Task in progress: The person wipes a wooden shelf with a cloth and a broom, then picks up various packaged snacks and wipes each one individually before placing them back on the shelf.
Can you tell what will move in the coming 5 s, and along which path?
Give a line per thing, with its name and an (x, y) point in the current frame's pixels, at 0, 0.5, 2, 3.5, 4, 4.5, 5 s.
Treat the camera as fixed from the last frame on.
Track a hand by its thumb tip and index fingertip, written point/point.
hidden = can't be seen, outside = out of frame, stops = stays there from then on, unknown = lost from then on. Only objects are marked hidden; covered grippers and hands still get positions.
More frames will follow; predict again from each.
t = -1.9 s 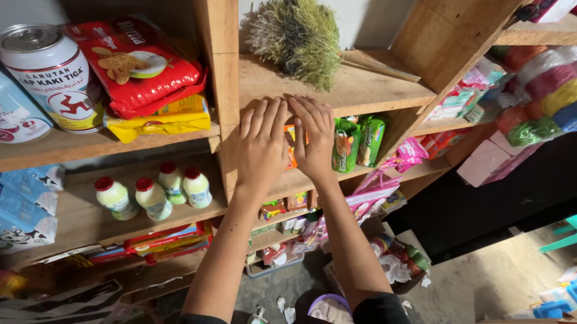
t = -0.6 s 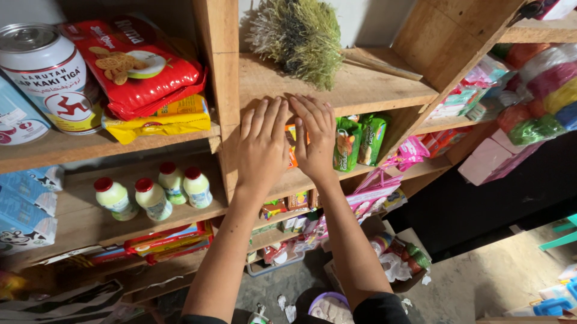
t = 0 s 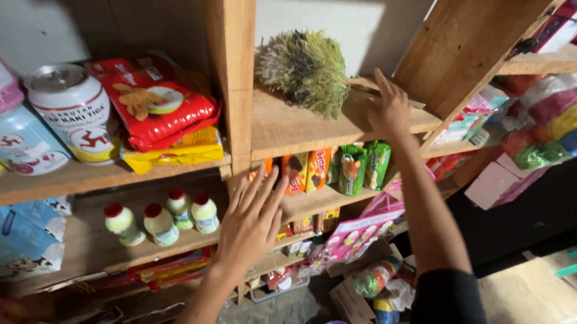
green feather duster with wooden handle: (314, 74) (274, 96) (399, 133) (342, 174) (99, 179) outside outside
red Roma biscuit pack: (155, 97) (155, 97) (161, 109) (300, 283) (335, 254) (270, 34) (264, 35)
left hand: (282, 209)/(283, 177) (261, 230)/(267, 204) (175, 158)/(149, 115) (317, 230)/(321, 227) (184, 209)/(201, 222) (85, 235)/(81, 214) (98, 222)/(100, 200)
right hand: (370, 103)/(378, 70) (335, 104)/(327, 92) (430, 194)/(424, 186) (329, 281)/(311, 250) (349, 258)/(344, 238) (284, 34)/(287, 11) (250, 55)/(257, 18)

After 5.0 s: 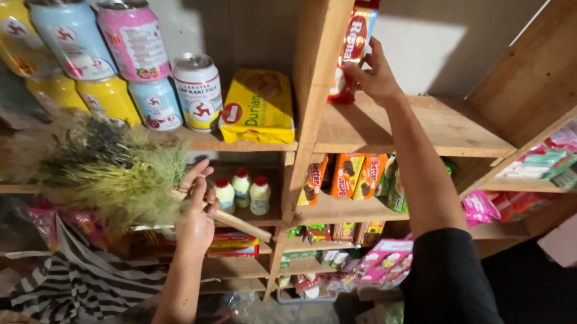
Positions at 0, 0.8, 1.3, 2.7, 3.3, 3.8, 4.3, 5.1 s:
green feather duster with wooden handle: (122, 176) outside outside (109, 273) (141, 287) (135, 307) (138, 298) (145, 256)
red Roma biscuit pack: (355, 54) (348, 98) (348, 98) hidden hidden hidden hidden hidden
red Roma biscuit pack: (233, 236) (233, 236) (229, 237) (357, 70) (360, 88) stops
yellow Roma Durian biscuit pack: (233, 244) (233, 244) (233, 244) (233, 244) (233, 244) (214, 246) (220, 244) (449, 244)
left hand: (201, 180)/(204, 164) (158, 313)/(159, 304) (142, 319)/(142, 308) (178, 269)/(178, 258) (191, 277)/(191, 282) (188, 293)/(184, 292) (191, 288)/(186, 285) (212, 257)/(209, 243)
right hand: (346, 68)/(360, 38) (240, 233)/(246, 239) (247, 237)/(246, 239) (340, 86)/(376, 40) (303, 230)/(302, 220) (231, 230)/(236, 231) (234, 232)/(232, 235) (477, 292)/(505, 232)

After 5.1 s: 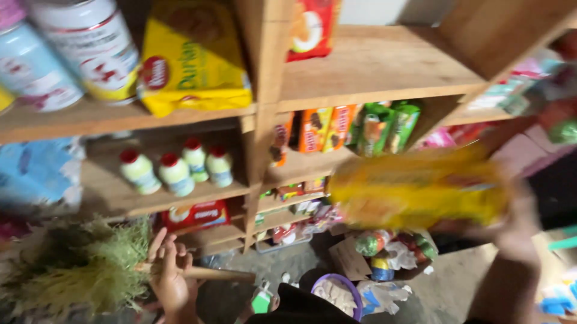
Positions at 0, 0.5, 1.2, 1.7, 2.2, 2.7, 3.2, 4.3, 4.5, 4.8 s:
green feather duster with wooden handle: (86, 267) (109, 246) (97, 247) (82, 261) (70, 271) (47, 228) (127, 207) (53, 301) (51, 319) outside
yellow Roma Durian biscuit pack: (417, 191) outside outside outside stops
yellow Roma Durian biscuit pack: (194, 61) (194, 61) (194, 61) (194, 61) (174, 43) (194, 105) (234, 143) (358, 39) stops
left hand: (171, 245)/(163, 230) (178, 233)/(173, 221) (164, 236)/(160, 227) (166, 233)/(161, 223) (165, 241)/(161, 226) (142, 213)/(155, 188) (218, 201)/(212, 193) (133, 262)/(131, 242) (128, 276)/(124, 260) (129, 307)/(129, 288)
right hand: (441, 225)/(468, 163) (467, 16)/outside outside outside (221, 97)/(200, 60) (244, 161)/(232, 154) (266, 171)/(269, 123) (415, 29)/(443, 4) (288, 183)/(282, 174) (213, 226)/(222, 234)

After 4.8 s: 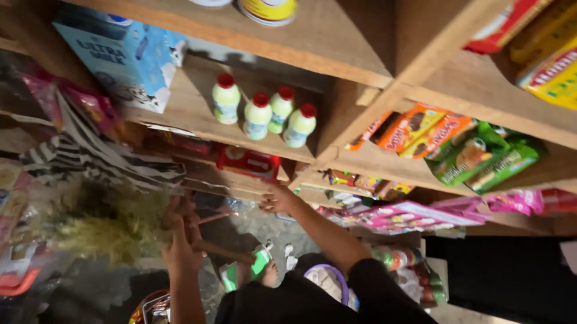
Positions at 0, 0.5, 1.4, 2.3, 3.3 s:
green feather duster with wooden handle: (108, 225) (88, 249) (140, 183) (110, 218) (98, 239)
red Roma biscuit pack: (248, 162) (254, 164) (540, 28) (521, 46) (521, 46)
left hand: (172, 215)/(176, 197) (155, 228)/(157, 214) (208, 195)/(213, 175) (175, 212)/(183, 197) (170, 228)/(173, 214)
right hand: (261, 179)/(264, 189) (267, 165)/(264, 173) outside (265, 196)/(263, 184) (273, 181)/(272, 179)

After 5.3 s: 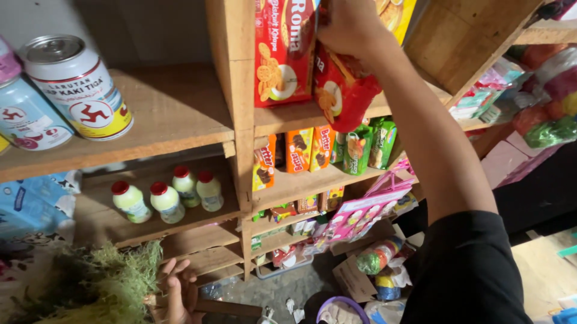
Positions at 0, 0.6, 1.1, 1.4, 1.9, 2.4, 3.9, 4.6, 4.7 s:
green feather duster with wooden handle: (104, 288) (106, 284) (192, 245) (289, 227) (441, 226) (453, 246) (398, 239) (377, 275) (370, 253)
red Roma biscuit pack: (344, 88) (331, 62) (335, 76) (335, 76) (335, 76) (335, 76) hidden hidden hidden
green Sari Gandum biscuit pack: (357, 150) (357, 150) (357, 150) (357, 150) (354, 148) (358, 152) (321, 252) (315, 237) (323, 239)
left hand: (174, 278)/(174, 265) (180, 272)/(181, 254) (254, 252)/(264, 241) (322, 257)/(324, 241) (370, 163)/(345, 138) (390, 161)/(364, 145) (321, 232)/(332, 237) (315, 220)/(320, 218) (325, 225)/(331, 230)
right hand: (321, 28)/(324, 9) (325, 75)/(359, 45) (316, 184)/(328, 147) (318, 280)/(318, 257) (418, 284)/(410, 279) (431, 303)/(424, 297) (410, 303)/(413, 293) outside (393, 322)/(400, 309)

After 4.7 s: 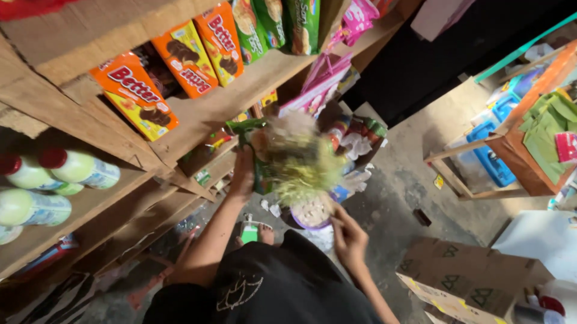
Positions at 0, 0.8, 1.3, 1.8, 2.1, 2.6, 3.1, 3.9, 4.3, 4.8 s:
green feather duster with wooden handle: (302, 162) (278, 170) (188, 210) (113, 239) (78, 256) (72, 258) stops
green Sari Gandum biscuit pack: (257, 155) (243, 190) outside outside outside outside outside (116, 320) outside outside
left hand: (247, 148)/(257, 148) (224, 184)/(239, 174) outside outside outside outside outside outside/(83, 322) outside outside
right hand: (334, 221)/(338, 207) (302, 206)/(305, 202) (247, 213)/(245, 209) (164, 235)/(155, 224) (117, 218)/(106, 209) (105, 185)/(96, 177) (83, 171)/(77, 163) (72, 176)/(67, 168) (77, 172)/(71, 163) (86, 175)/(78, 166)

